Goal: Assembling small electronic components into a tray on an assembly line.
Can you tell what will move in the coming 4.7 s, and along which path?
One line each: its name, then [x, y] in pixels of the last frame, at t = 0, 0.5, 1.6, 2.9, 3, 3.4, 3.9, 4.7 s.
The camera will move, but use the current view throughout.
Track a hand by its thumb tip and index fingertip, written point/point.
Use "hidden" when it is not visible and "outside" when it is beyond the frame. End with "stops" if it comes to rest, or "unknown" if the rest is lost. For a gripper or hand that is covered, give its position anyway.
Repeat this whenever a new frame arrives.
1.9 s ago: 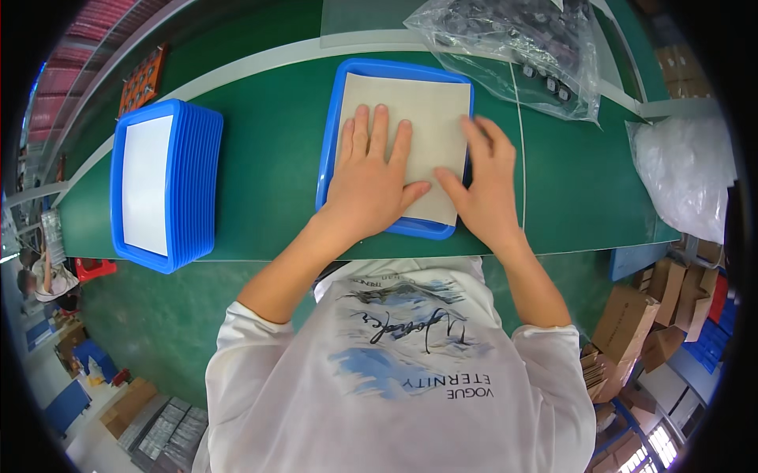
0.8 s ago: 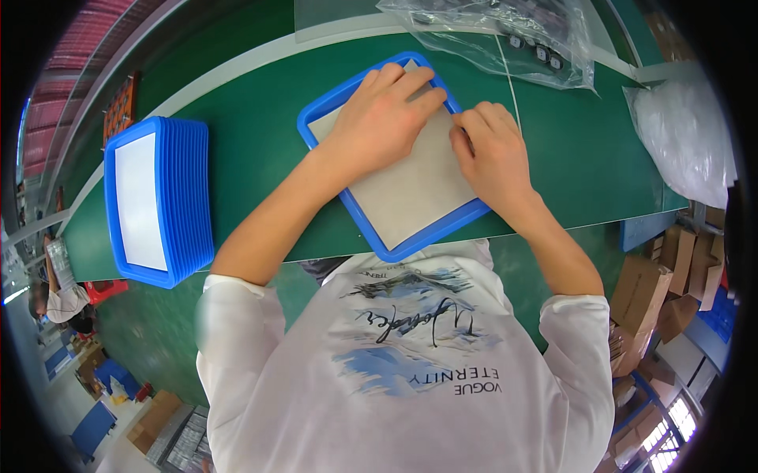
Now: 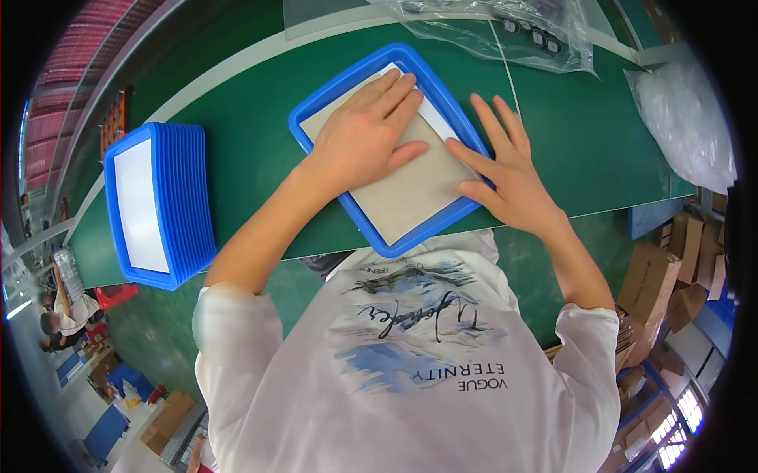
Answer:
blue plastic tray: [392, 150] [396, 149] [392, 151] [390, 149] [391, 147] [397, 146] [409, 150] [395, 154]
paper liner sheet, beige and white: [391, 156] [392, 155] [391, 158] [391, 148] [393, 146] [397, 148] [410, 150] [396, 153]
left hand: [416, 143]/[415, 95] [449, 139]/[421, 87] [416, 104]/[415, 83] [409, 163]/[408, 96] [410, 154]/[417, 86] [421, 158]/[416, 84] [404, 176]/[395, 92] [366, 197]/[368, 117]
right hand: [458, 188]/[450, 147] [467, 201]/[466, 169] [451, 174]/[456, 136] [441, 155]/[438, 108] [446, 159]/[448, 113] [455, 182]/[446, 136] [454, 213]/[456, 163] [448, 201]/[415, 128]

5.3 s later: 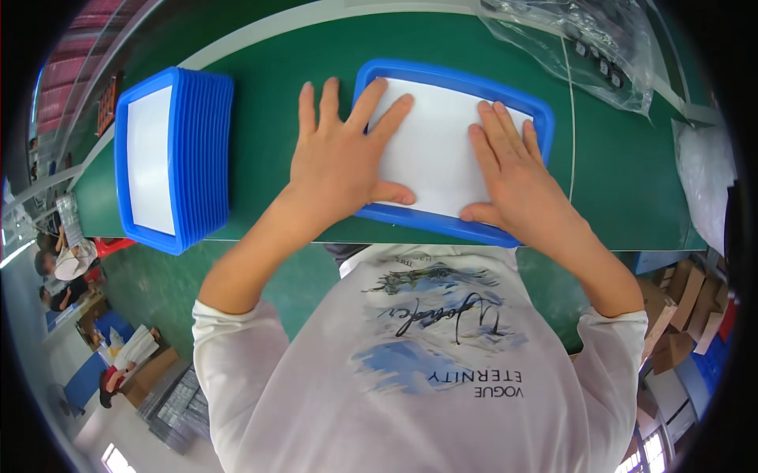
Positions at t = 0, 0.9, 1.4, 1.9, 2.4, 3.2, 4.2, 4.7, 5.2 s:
small dark round component: hidden hidden hidden hidden [435, 109] [401, 116] [400, 118] [396, 121] [391, 125]
small dark round component: hidden hidden hidden hidden hidden hidden [506, 141] [458, 167] [456, 172]
left hand: [400, 192]/[405, 101] [414, 188]/[392, 97] [478, 174]/[486, 105] [480, 189]/[484, 114] [392, 113]/[397, 77] [399, 131]/[395, 107] [409, 167]/[399, 94] [383, 192]/[404, 128] [382, 179]/[404, 114]

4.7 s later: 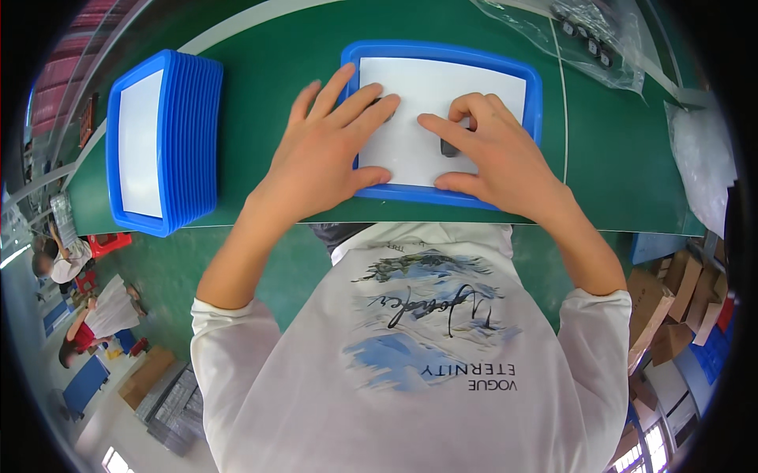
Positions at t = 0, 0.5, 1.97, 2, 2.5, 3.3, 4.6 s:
blue plastic tray: [441, 124] [440, 126] [439, 123] [438, 122] [430, 104] [175, 122] [142, 147]
paper liner sheet, beige and white: [441, 124] [438, 125] [439, 123] [438, 122] [430, 104] [176, 121] [139, 147]
blue plastic tray with white liner: [140, 143] [140, 143] [158, 145] [158, 146] [133, 144] [232, 297] [445, 103]
small dark round component: [387, 102] [382, 105] [391, 113] [393, 112] [384, 93] [168, 173] hidden
small dark round component: [450, 145] [449, 151] hidden hidden hidden hidden [394, 60]
left hand: [374, 173]/[395, 107] [373, 160]/[394, 93] [116, 182]/[109, 177] [113, 182]/[106, 177] [90, 185]/[85, 186] [184, 332]/[175, 307] [404, 27]/[414, 9]
right hand: [453, 171]/[428, 127] [463, 178]/[436, 121] [531, 111]/[535, 120] [525, 113]/[534, 125] [522, 90]/[523, 98] [146, 60]/[159, 47] [380, 76]/[411, 54]

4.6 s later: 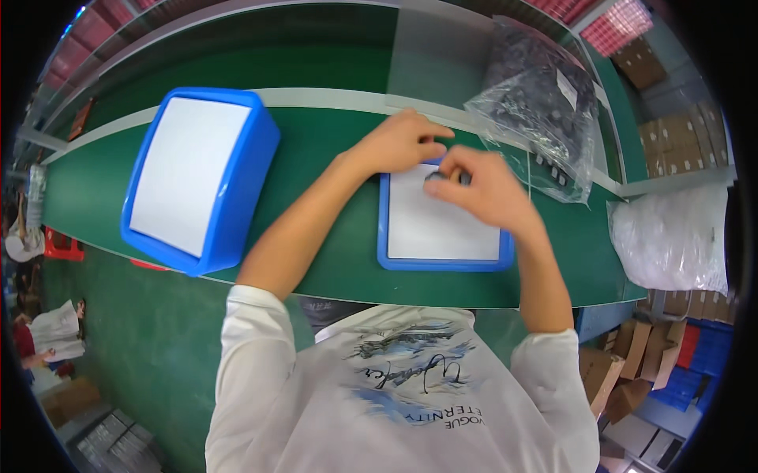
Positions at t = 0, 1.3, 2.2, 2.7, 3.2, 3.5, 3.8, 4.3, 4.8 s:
small dark round component: hidden [406, 172] [405, 169] [407, 168] [427, 171] [422, 171] [424, 171] [417, 169] [410, 167]
small dark round component: [436, 181] [442, 190] [430, 174] [422, 171] [444, 188] [440, 186] [433, 172] hidden hidden
left hand: [433, 151]/[442, 136] [405, 178]/[406, 165] [402, 175]/[403, 166] [400, 176]/[400, 169] [411, 183]/[421, 171] [408, 180]/[414, 172] [408, 180]/[415, 170] [513, 152]/[519, 136] [515, 150]/[531, 140]
right hand: [427, 191]/[445, 179] [432, 199]/[429, 178] [434, 188]/[435, 176] [427, 188]/[422, 173] [432, 201]/[442, 178] [439, 196]/[448, 179] [434, 185]/[442, 180] [542, 163]/[550, 152] [532, 162]/[536, 150]

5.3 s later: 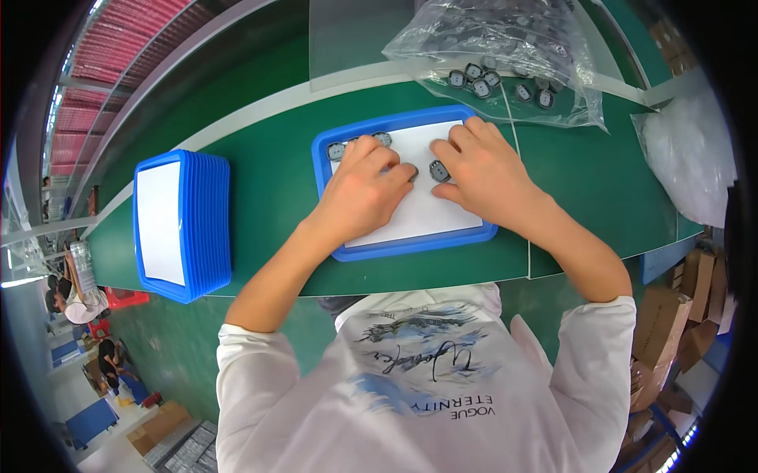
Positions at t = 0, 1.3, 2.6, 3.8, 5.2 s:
small dark round component: [411, 173] [403, 139] [390, 142] stops
small dark round component: [441, 170] [426, 137] [413, 139] stops
small dark round component: hidden hidden [455, 144] [436, 135] [436, 135]
small dark round component: hidden hidden [382, 132] [420, 136] [420, 136]
small dark round component: hidden hidden hidden [377, 186] [365, 164]
left hand: [405, 189]/[409, 176] [397, 151]/[403, 136] [378, 139]/[386, 121] [342, 178]/[347, 160] [352, 182]/[342, 139]
right hand: [445, 184]/[448, 161] [436, 147]/[432, 131] [468, 156]/[463, 145] [397, 201]/[393, 184] [399, 176]/[392, 160]

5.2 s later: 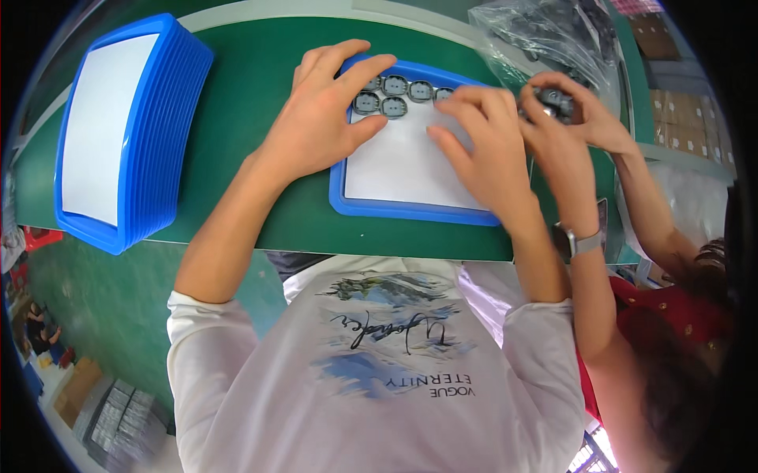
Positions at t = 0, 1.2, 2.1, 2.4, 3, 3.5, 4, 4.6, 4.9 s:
small dark round component: hidden [401, 173] [402, 142] [392, 142] [392, 136] [393, 132] [394, 125] [388, 118] [387, 119]
left hand: [372, 117]/[388, 65] [378, 179]/[376, 162] [381, 154]/[377, 147] [382, 132]/[386, 123] [376, 143]/[387, 131] [379, 136]/[379, 126] [382, 130]/[380, 123] [364, 153]/[359, 137] [381, 169]/[380, 144]
right hand: [436, 129]/[440, 110] [383, 256]/[386, 238] [380, 207]/[391, 162] [387, 203]/[391, 161] [376, 208]/[392, 150] [366, 247]/[394, 183] [361, 236]/[378, 181] [357, 230]/[376, 177] [352, 278]/[354, 265]

